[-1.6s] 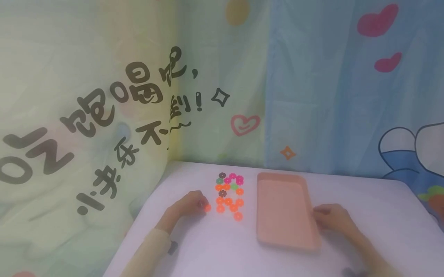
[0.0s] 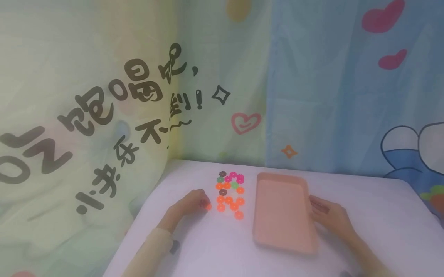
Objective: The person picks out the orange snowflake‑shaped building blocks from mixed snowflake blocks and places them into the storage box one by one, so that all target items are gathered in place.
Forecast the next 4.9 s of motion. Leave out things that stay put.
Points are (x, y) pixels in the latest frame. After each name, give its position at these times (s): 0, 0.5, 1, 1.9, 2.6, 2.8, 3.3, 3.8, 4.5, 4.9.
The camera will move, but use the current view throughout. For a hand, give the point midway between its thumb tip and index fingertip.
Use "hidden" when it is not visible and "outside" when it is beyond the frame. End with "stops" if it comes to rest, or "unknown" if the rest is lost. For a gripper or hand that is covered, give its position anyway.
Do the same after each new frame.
orange snowflake block: (208, 207) (208, 207) (208, 207) (208, 206) (208, 204) (209, 202) (224, 194) (247, 184) (271, 177) (278, 184)
left hand: (215, 203) (215, 203) (215, 203) (213, 203) (214, 201) (216, 199) (231, 192) (252, 181) (275, 175) (283, 182)

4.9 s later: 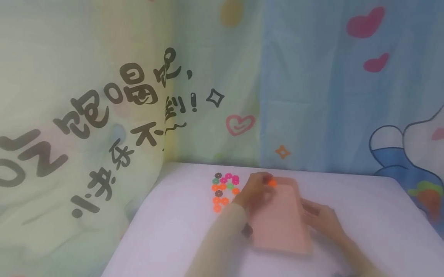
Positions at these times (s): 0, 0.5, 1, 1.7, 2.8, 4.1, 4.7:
orange snowflake block: (273, 183) (281, 189) (286, 193) stops
left hand: (278, 182) (286, 188) (290, 190) (288, 192) (279, 175) (223, 184) (224, 185)

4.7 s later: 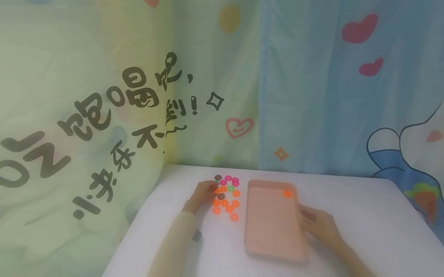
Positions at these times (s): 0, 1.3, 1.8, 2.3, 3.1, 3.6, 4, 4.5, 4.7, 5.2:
orange snowflake block: (216, 189) (235, 173) (265, 171) (274, 181) (290, 199) (291, 204) stops
left hand: (223, 187) (243, 173) (270, 169) unknown

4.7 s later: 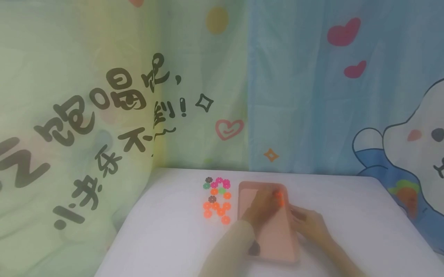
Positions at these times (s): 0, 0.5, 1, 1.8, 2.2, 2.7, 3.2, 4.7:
orange snowflake block: (214, 192) (214, 192) hidden hidden (214, 190) (214, 190) (214, 190) (227, 177)
left hand: (284, 190) (261, 170) (229, 176) (223, 189) (223, 188) (222, 188) (222, 189) (235, 175)

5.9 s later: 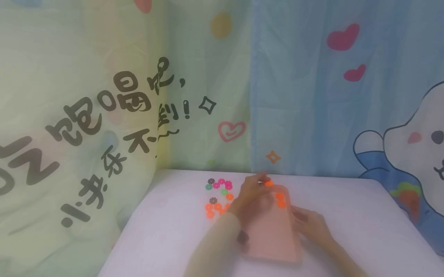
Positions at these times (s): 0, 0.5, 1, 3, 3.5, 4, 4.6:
orange snowflake block: (268, 183) (276, 193) (280, 205) hidden (283, 212) stops
left hand: (274, 182) (280, 191) (284, 202) unknown

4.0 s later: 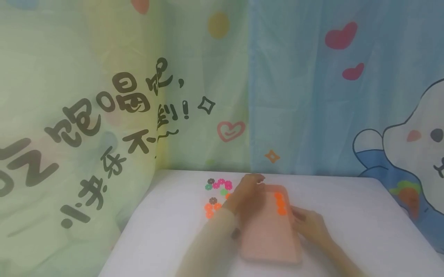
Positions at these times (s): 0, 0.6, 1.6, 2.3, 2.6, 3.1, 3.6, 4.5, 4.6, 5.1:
left hand: (269, 181) (247, 178) (249, 177) (249, 177) (248, 178) (246, 180) (233, 189) (235, 195) stops

